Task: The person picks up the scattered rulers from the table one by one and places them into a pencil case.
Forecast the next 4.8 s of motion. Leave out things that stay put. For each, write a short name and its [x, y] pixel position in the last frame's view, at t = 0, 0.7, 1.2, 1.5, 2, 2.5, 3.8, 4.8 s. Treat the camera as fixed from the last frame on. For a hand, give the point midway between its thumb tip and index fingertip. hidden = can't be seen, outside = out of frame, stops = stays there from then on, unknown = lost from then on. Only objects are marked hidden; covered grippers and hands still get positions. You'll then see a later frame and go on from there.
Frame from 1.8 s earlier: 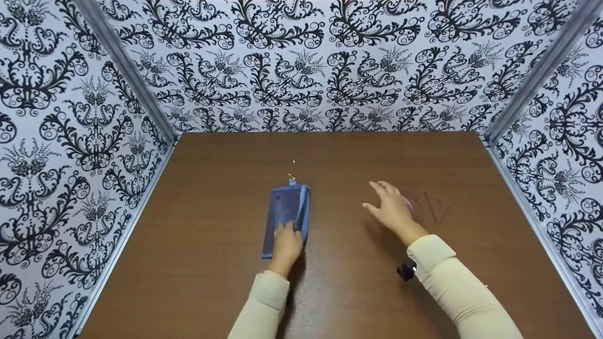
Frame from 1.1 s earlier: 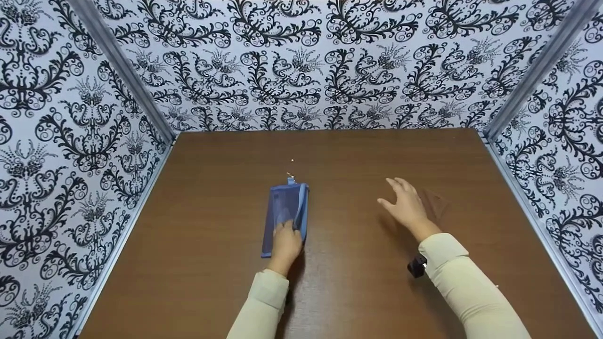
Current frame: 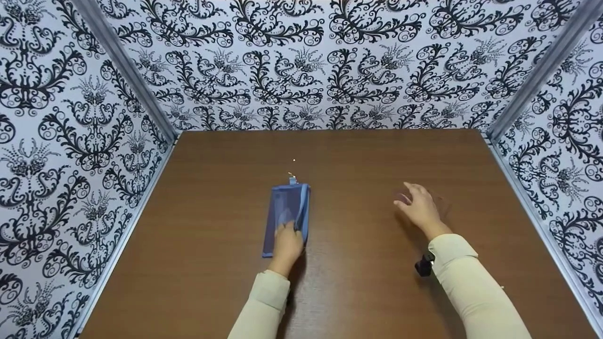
right hand: [403, 195] [409, 197] [413, 198] [415, 199] [414, 199] [416, 200] [414, 203] [414, 205]

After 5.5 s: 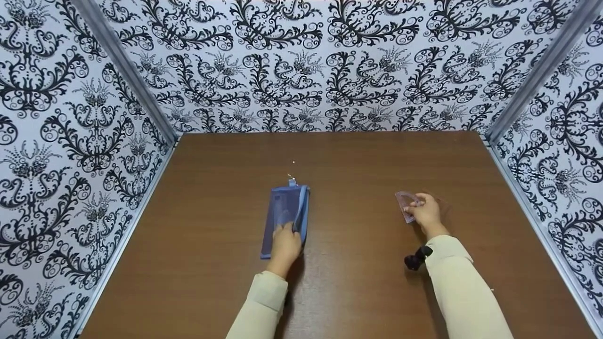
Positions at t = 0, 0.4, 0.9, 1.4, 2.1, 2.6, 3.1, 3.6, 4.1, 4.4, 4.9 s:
clear pink protractor: [408, 204] [405, 204] [401, 204] [397, 204] [386, 203] [378, 202] [367, 205] [357, 206] [347, 207] [342, 205] [334, 206]
right hand: [412, 205] [411, 204] [405, 205] [402, 205] [392, 204] [384, 204] [373, 206] [363, 208] [353, 207] [348, 207] [339, 208]

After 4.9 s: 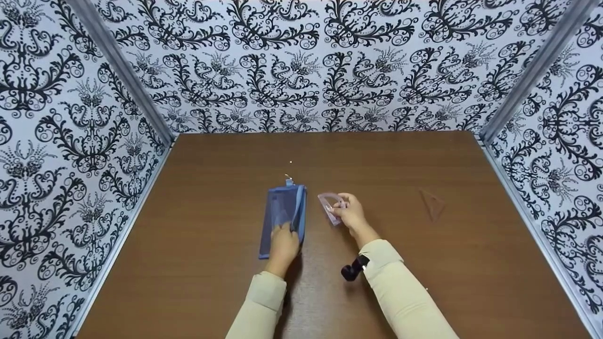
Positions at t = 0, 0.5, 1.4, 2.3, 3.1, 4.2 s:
clear pink protractor: [331, 205] [321, 208] [313, 215] [308, 221] [302, 223] [295, 221]
right hand: [336, 207] [327, 209] [315, 215] [308, 221] [304, 222] [300, 220]

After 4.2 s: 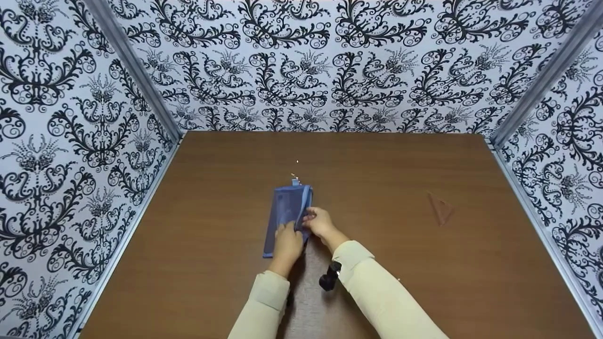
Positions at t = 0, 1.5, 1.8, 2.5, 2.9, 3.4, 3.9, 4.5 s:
right hand: [305, 220] [306, 223] [304, 224] [303, 225] [302, 223] [312, 220] [326, 217] [337, 212]

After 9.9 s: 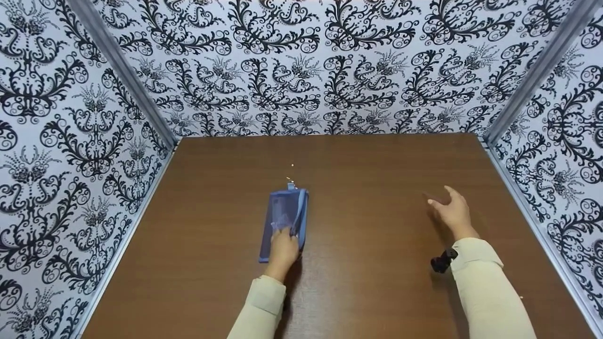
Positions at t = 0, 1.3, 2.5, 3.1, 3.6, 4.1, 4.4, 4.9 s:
right hand: [440, 196] [446, 205] [444, 208] [442, 209] stops

